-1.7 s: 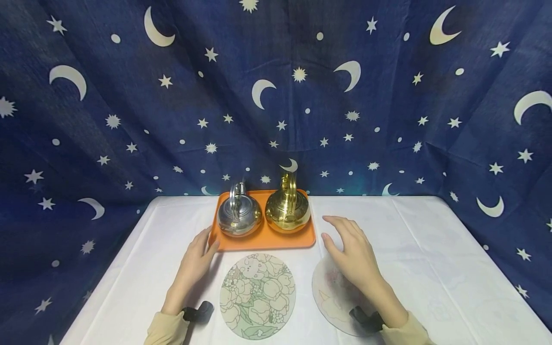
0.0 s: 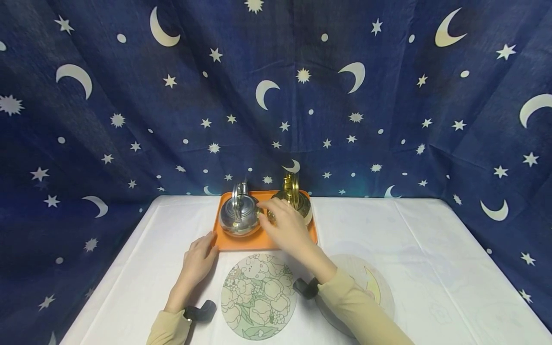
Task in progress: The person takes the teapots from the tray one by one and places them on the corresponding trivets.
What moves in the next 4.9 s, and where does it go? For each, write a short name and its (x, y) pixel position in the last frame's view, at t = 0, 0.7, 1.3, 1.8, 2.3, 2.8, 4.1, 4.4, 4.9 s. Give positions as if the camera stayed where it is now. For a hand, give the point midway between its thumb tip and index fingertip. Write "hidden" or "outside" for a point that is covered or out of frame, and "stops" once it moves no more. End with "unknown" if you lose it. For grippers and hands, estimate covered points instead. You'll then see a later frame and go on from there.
right hand: (258, 210) (246, 203) (239, 204) (237, 206) (236, 208) (236, 206) stops

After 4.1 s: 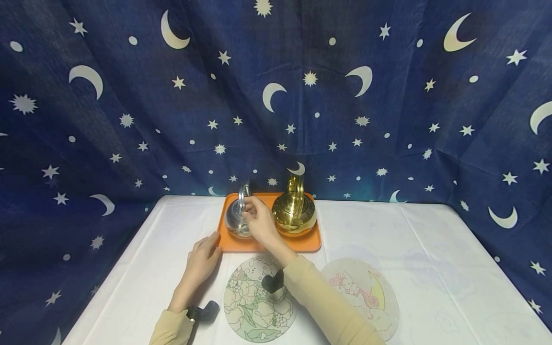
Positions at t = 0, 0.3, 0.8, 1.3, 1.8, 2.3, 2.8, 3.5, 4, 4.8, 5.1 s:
silver teapot: (244, 217) (244, 216) (244, 216) (244, 218) (246, 221) (248, 226) (251, 233) (253, 244) (256, 256) (259, 276) (259, 281)
right hand: (243, 208) (245, 208) (245, 206) (246, 209) (250, 213) (251, 219) (255, 227) (259, 242) (264, 255) (266, 277) (267, 281)

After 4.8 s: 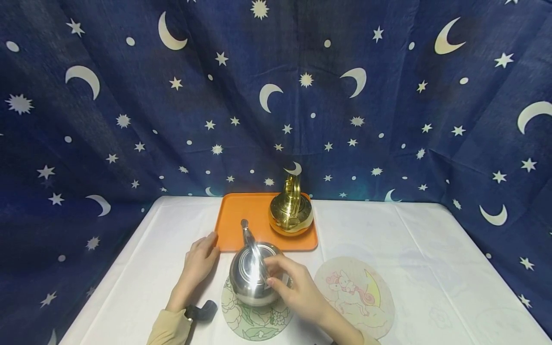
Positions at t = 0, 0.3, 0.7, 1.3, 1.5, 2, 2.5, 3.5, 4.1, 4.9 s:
silver teapot: (256, 274) (257, 279) (259, 285) stops
right hand: (263, 275) (265, 278) (264, 285) (263, 287) (263, 287) (265, 287) (278, 272) (297, 231) (302, 215) (300, 205)

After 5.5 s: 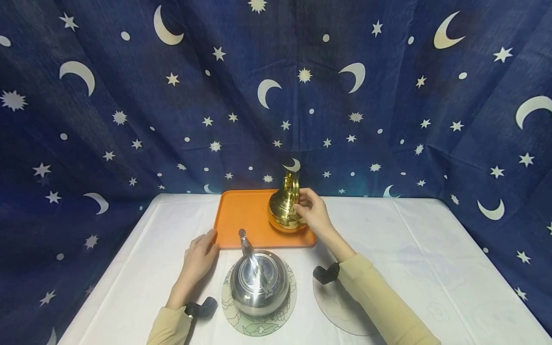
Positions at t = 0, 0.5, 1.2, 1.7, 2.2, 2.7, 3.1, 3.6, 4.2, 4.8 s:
gold teapot: (290, 209) (290, 209) (290, 208) (290, 209) (293, 211) (297, 215) (301, 220) (310, 228) (320, 239) (334, 252)
right hand: (296, 200) (296, 200) (296, 201) (297, 201) (300, 203) (306, 209) (311, 215) (321, 224) (335, 237) (351, 253)

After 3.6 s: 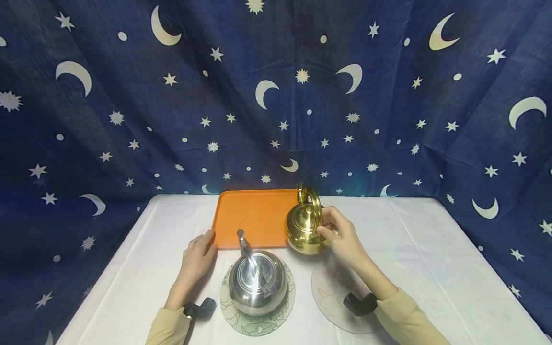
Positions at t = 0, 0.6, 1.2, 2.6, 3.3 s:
gold teapot: (308, 228) (318, 238) (332, 251) (355, 282) (356, 286)
right hand: (319, 223) (333, 236) (349, 252) (376, 286) (379, 289)

